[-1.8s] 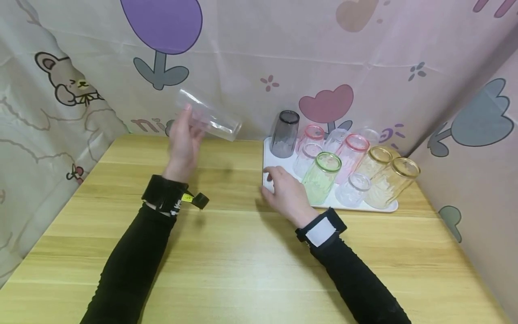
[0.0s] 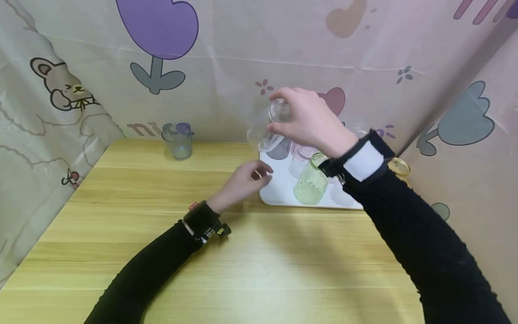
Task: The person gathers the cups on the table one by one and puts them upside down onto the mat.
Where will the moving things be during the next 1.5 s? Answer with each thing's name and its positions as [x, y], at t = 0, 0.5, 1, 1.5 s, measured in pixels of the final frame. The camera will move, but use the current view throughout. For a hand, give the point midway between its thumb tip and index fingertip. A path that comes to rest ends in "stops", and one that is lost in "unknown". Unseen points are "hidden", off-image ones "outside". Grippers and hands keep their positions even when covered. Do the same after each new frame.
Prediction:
tall clear glass: [270, 126] [277, 141] [276, 154] [277, 155]
left hand: [275, 176] [277, 208] [274, 206] [273, 203]
right hand: [274, 112] [274, 127] [275, 140] [275, 134]

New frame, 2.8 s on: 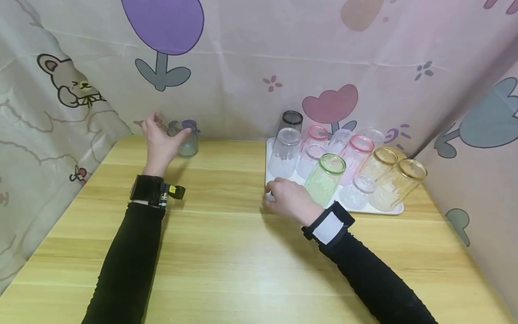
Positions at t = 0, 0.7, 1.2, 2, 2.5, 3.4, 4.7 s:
short blue-tinted glass: [185, 140] [185, 139] [185, 139] [215, 127] [254, 139] [271, 154] [278, 180]
left hand: [172, 118] [179, 135] [181, 135] [209, 123] [249, 129] [260, 139] [265, 192]
right hand: [270, 200] [277, 206] [277, 205] [265, 172] [271, 161] [277, 159] [280, 172]

